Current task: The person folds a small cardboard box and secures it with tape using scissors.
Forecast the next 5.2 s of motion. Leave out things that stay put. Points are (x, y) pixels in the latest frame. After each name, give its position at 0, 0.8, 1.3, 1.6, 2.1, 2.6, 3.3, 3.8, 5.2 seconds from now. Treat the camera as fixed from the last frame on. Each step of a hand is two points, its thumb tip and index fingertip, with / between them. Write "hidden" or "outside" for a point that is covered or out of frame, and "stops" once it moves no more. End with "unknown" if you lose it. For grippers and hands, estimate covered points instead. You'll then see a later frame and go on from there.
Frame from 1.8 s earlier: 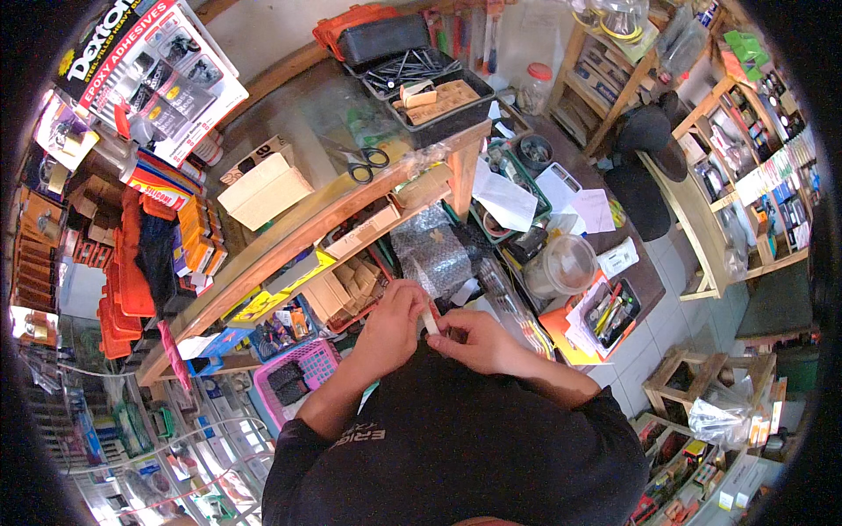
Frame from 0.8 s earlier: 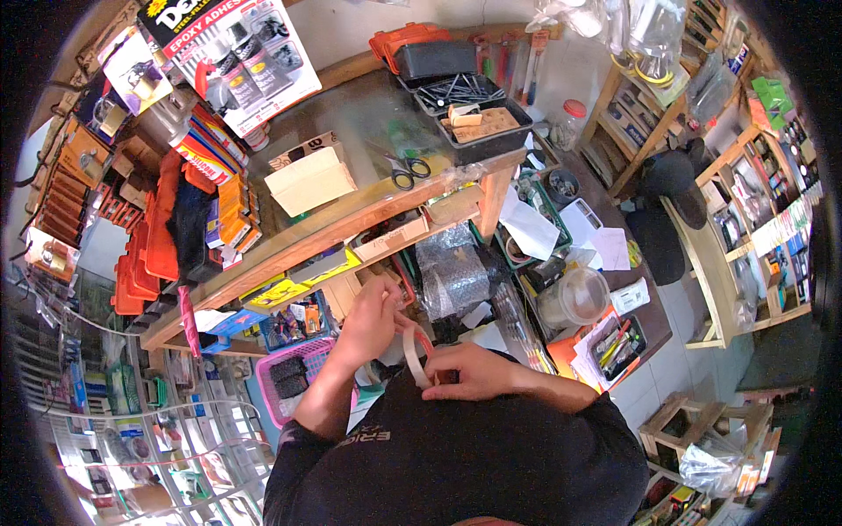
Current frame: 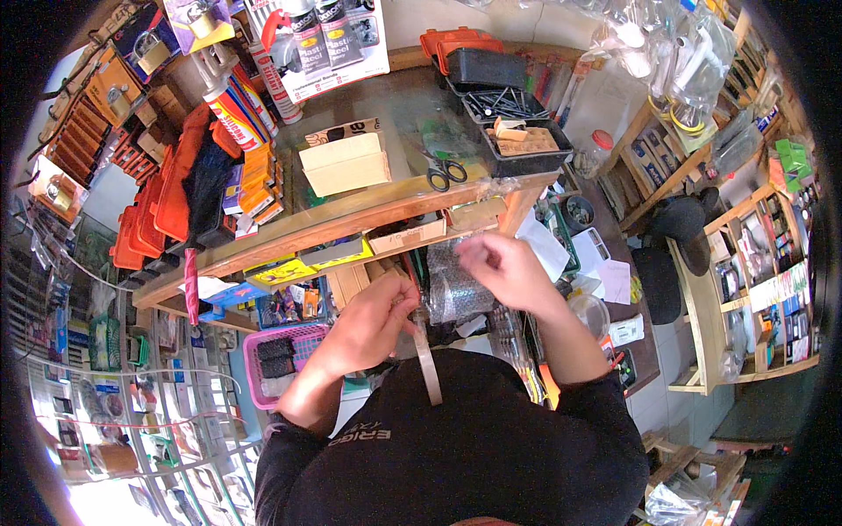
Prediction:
roll of clear tape: (428, 364) (422, 363) (424, 362) (435, 361) (441, 367) stops
black-handled scissors: (438, 166) (436, 169) (492, 242) (516, 303) (519, 336) (512, 335) (486, 335) stops
left hand: (411, 304)/(413, 303) (409, 305)/(408, 305) (415, 300)/(413, 301) (429, 300)/(427, 301) (439, 301)/(436, 304) (440, 309)/(435, 311) (443, 307)/(437, 313) (445, 307)/(439, 312) (448, 303)/(445, 309)
right hand: (467, 262)/(462, 252) (453, 175)/(455, 172) (511, 265)/(490, 250) (537, 326)/(515, 298) (546, 372)/(512, 333) (549, 360)/(501, 332) (532, 362)/(479, 335) (528, 360)/(479, 336) (517, 361)/(485, 337)

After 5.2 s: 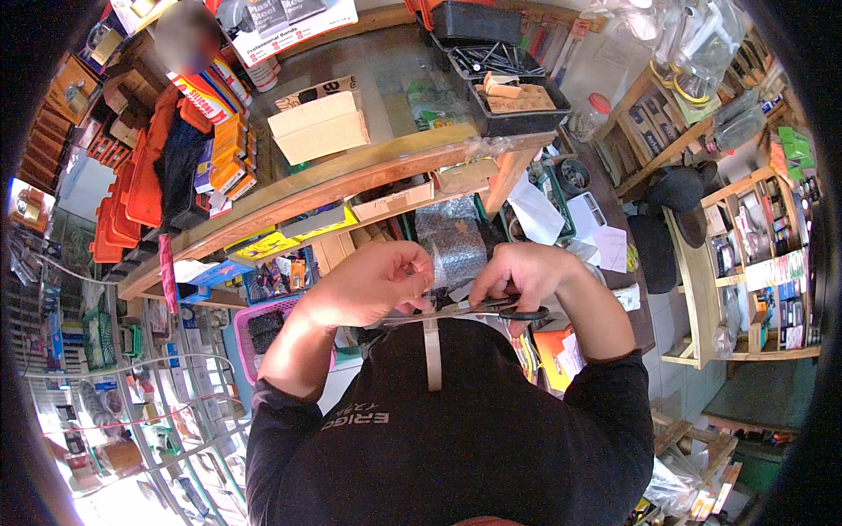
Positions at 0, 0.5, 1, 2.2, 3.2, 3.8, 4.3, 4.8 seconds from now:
roll of clear tape: (432, 351) (431, 350) (429, 347) (422, 346) (416, 361) (406, 360) (410, 343) (415, 181)
black-handled scissors: (476, 310) (477, 312) (483, 316) (492, 327) (421, 125) stops
left hand: (434, 277)/(431, 284) (432, 277)/(429, 282) (425, 278)/(424, 281) (422, 282)/(420, 283) (392, 299)/(394, 303) (369, 305)/(373, 307) (387, 284)/(390, 287) (300, 241)/(313, 244)
right hand: (511, 339)/(476, 312) (514, 338)/(479, 312) (517, 346)/(486, 317) (540, 347)/(506, 301) (427, 145)/(434, 123) (418, 164)/(429, 162) (437, 376)/(429, 366) (421, 217)/(432, 211)

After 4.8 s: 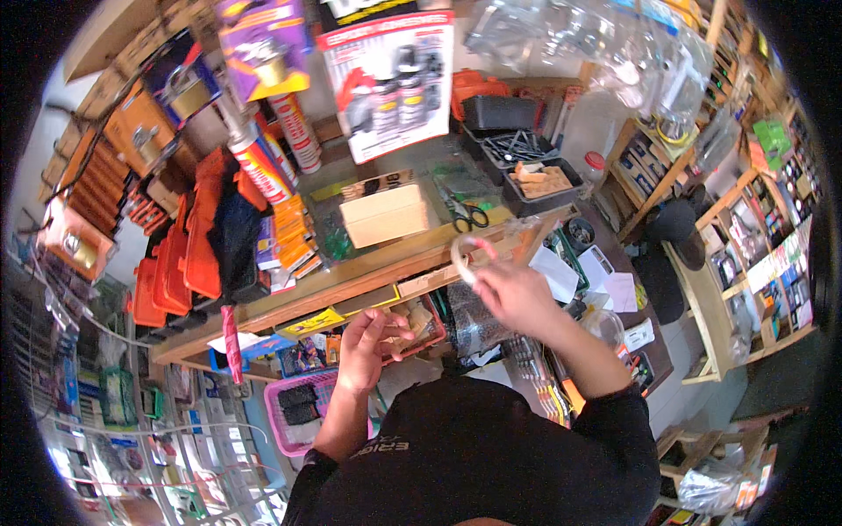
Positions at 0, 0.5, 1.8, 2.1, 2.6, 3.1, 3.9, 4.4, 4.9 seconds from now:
roll of clear tape: (474, 260) (472, 209) stops
small cardboard box: (384, 212) (384, 212) (384, 212) (384, 212) (395, 214) (400, 214) (409, 240) (418, 271) (411, 260)
left hand: (377, 315)/(387, 318) (362, 326)/(363, 323) (410, 281)/(404, 253) (368, 213)/(350, 172) (373, 206)/(374, 184) (391, 232)/(382, 202) (372, 222)/(406, 224) (377, 273)/(418, 266) (417, 289)/(408, 255)
right hand: (481, 290)/(488, 285) (447, 265)/(455, 273) (465, 281)/(461, 282) (483, 285)/(478, 284) (497, 297)/(495, 297) (486, 291)/(483, 290) (478, 283)/(481, 272) (437, 308)/(437, 302) (429, 290)/(428, 285)

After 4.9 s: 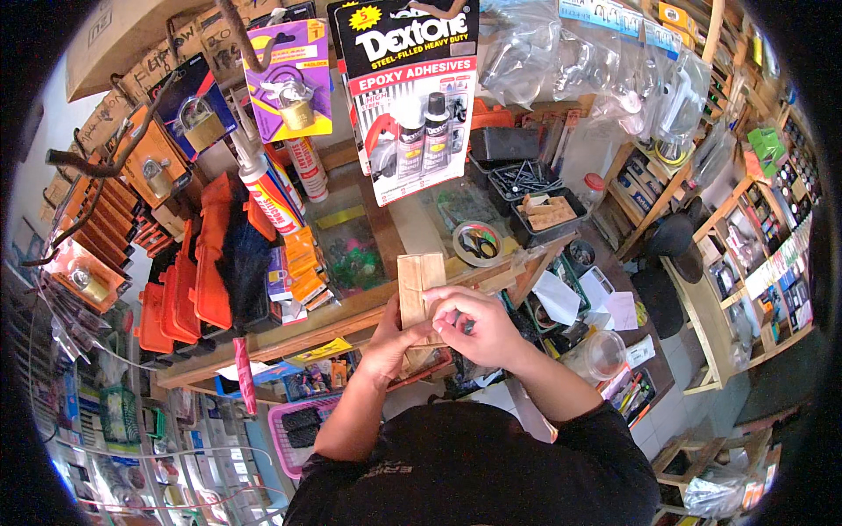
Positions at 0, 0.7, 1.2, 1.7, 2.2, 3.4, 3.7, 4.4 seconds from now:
small cardboard box: (422, 295) (409, 248) (411, 250) (418, 263) (407, 264) stops
left hand: (428, 323)/(417, 288) (444, 263)/(392, 268) (445, 263)/(390, 268) (403, 250)/(381, 235) (386, 254)/(382, 252) (375, 248)/(373, 250) (378, 248)/(374, 250) (381, 265)/(385, 252)
right hand: (442, 325)/(441, 320) (439, 259)/(440, 253) (432, 245)/(435, 242) (429, 251)/(433, 244) (425, 267)/(429, 262) (420, 263)/(425, 260) stops

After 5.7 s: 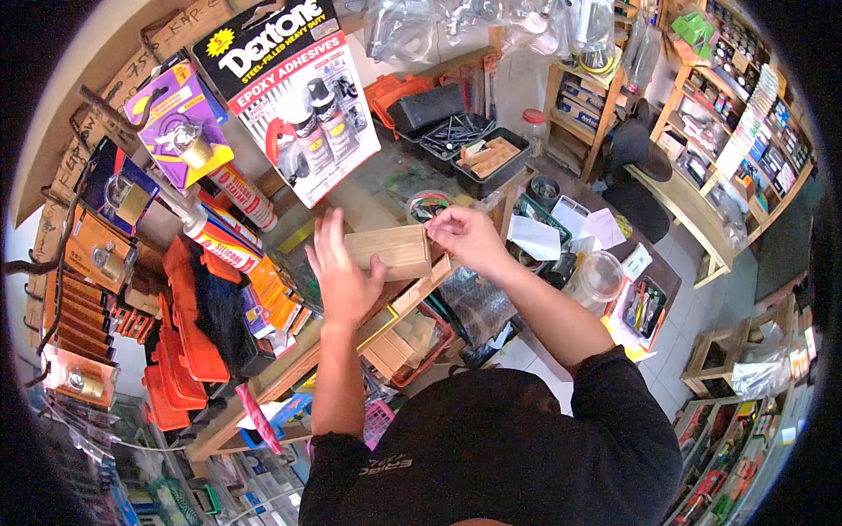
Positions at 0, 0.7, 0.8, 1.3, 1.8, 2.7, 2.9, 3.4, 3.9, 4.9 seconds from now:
left hand: (380, 248)/(359, 211) (406, 270)/(402, 227) (407, 270)/(404, 227) (407, 269)/(405, 236) (407, 268)/(405, 235) (405, 267)/(404, 233) (403, 269)/(404, 234) (401, 272)/(402, 238) stops
right hand: (430, 230)/(431, 228) (430, 229)/(429, 229) (430, 231)/(429, 231) (423, 232)/(427, 228) (421, 232)/(423, 229) (418, 235)/(414, 207) (412, 235)/(412, 204) (411, 229)/(417, 210) (411, 230)/(418, 213) (420, 238)/(414, 225)

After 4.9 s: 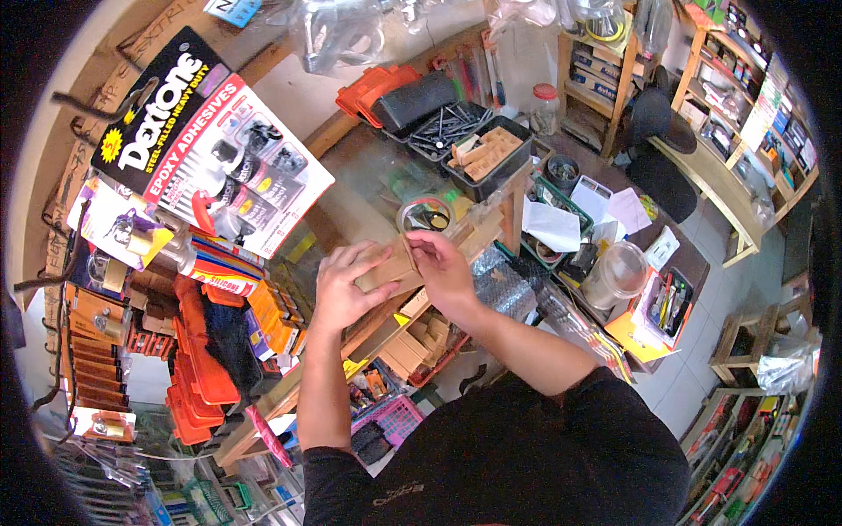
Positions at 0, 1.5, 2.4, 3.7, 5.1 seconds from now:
small cardboard box: (387, 267) (383, 271) (386, 268) (400, 304) (355, 261)
left hand: (392, 289)/(388, 255) (390, 288)/(385, 252) (391, 286)/(388, 249) (355, 294)/(390, 277) (309, 286)/(307, 275)
right hand: (414, 252)/(408, 239) (424, 276)/(404, 243) (445, 276)/(425, 253) (419, 309)/(423, 266) (379, 217)/(382, 210)

